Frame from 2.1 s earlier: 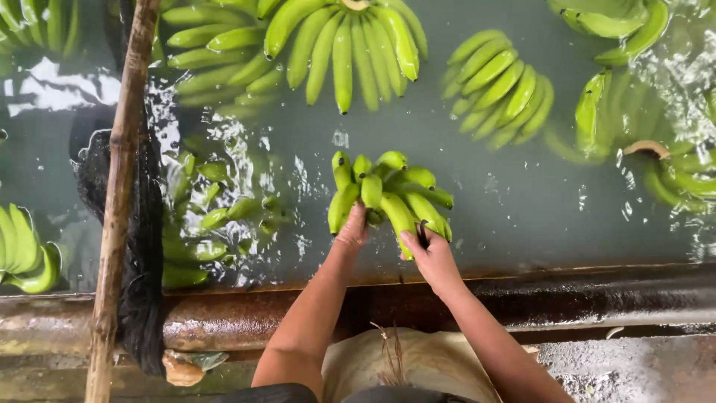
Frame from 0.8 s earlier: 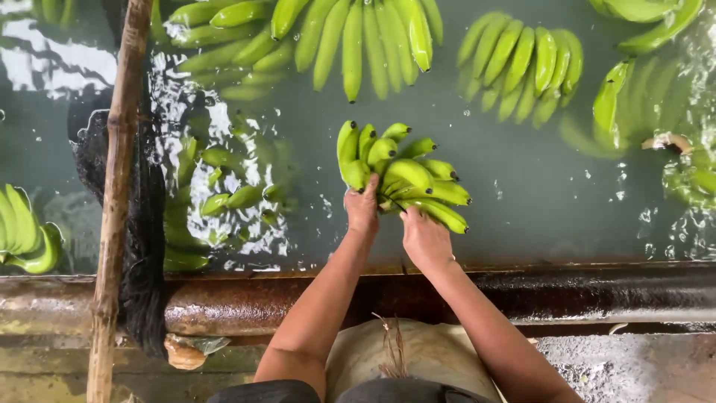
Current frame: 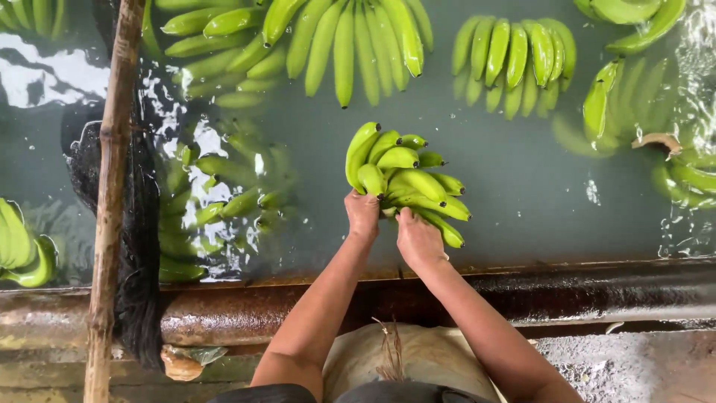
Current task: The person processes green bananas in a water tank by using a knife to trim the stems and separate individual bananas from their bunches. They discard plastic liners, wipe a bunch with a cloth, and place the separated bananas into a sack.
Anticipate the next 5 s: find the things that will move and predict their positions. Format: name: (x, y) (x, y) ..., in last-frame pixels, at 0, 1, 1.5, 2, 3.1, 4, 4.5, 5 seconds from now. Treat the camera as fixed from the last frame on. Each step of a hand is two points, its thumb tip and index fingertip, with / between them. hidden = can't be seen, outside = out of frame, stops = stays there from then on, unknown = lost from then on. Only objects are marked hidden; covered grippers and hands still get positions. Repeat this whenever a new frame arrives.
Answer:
small green banana bunch: (401, 179) (386, 168) (407, 172) (411, 168) (422, 177) (419, 146) (419, 138) (410, 135)
curved knife with pale handle: hidden (431, 249) (534, 299) (604, 333) (579, 402) (486, 180) (461, 143) (448, 176)
single green banana: hidden (405, 211) (404, 245) (543, 310) hidden hidden hidden hidden
left hand: (379, 183)/(377, 179) (365, 195)/(368, 185) (385, 171)/(373, 195) (396, 214)/(378, 183) (401, 173)/(397, 174) (391, 183)/(393, 183) (405, 188)/(400, 180) (408, 186)/(395, 171)
right hand: (398, 218)/(407, 220) (416, 214)/(407, 185) (414, 273)/(408, 263) (557, 320)/(552, 310) (615, 364)/(617, 359) (496, 181)/(484, 200) (465, 146)/(468, 160) (449, 171)/(449, 194)

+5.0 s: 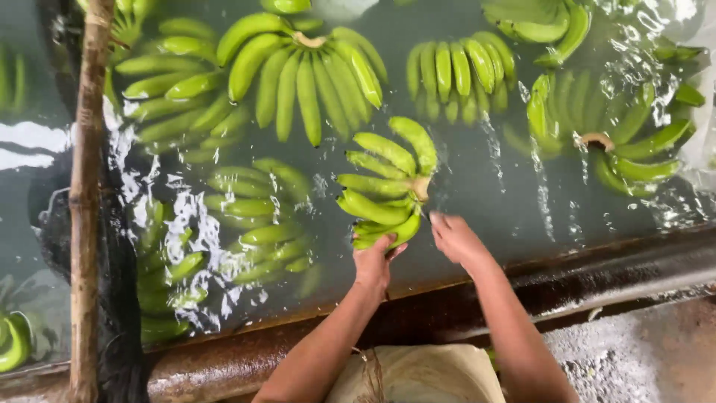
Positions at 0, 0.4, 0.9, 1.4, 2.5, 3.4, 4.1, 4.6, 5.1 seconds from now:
small green banana bunch: (388, 185) (406, 194) (405, 201) (409, 203) (392, 203) (341, 231) (291, 233) hidden hidden
curved knife with pale handle: (432, 218) (444, 209) (468, 227) (446, 248) hidden (582, 378) (527, 126) (490, 152) (464, 171)
tan banana crown piece: (420, 187) (429, 208) (406, 203) (406, 203) (390, 188) hidden hidden hidden hidden
two-row green banana bunch: (461, 76) (461, 76) (461, 76) (461, 76) (461, 76) (461, 76) (461, 76) (469, 93) (445, 132)
left hand: (394, 236)/(379, 221) (385, 246)/(373, 227) (375, 244)/(366, 226) (377, 244)/(372, 229) (376, 247)/(366, 233) (316, 260)/(312, 238) (293, 275)/(287, 260) (316, 254)/(310, 238) (396, 208)/(384, 208)
right hand: (432, 214)/(436, 236) (431, 200)/(429, 209) (456, 203)/(455, 211) (429, 221)/(431, 232) (385, 202)/(402, 176) (561, 381)/(561, 368) (513, 119)/(516, 115) (459, 117)/(469, 117) (441, 174)/(448, 165)

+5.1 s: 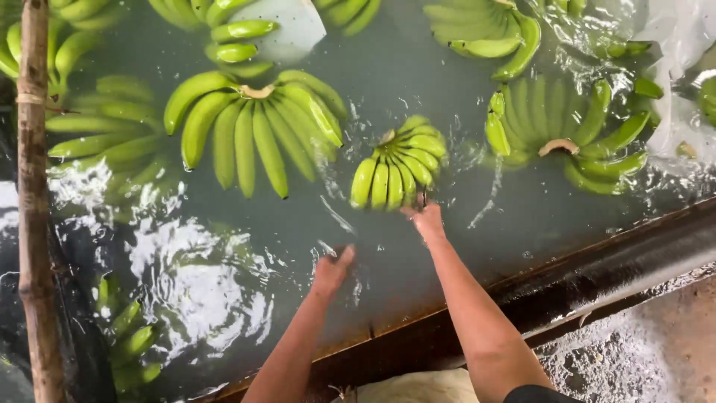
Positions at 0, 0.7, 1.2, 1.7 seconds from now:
curved knife with pale handle: (424, 201) (422, 215) (396, 239) (366, 267)
two-row green banana bunch: (401, 165) (375, 196) (358, 202) (340, 204)
left hand: (356, 252)/(346, 249) (336, 229)/(339, 222) (289, 206)/(303, 218) (276, 218)/(287, 215)
right hand: (402, 207)/(408, 196) (409, 199)/(408, 183) (356, 232)/(364, 228) (347, 255)/(347, 232)

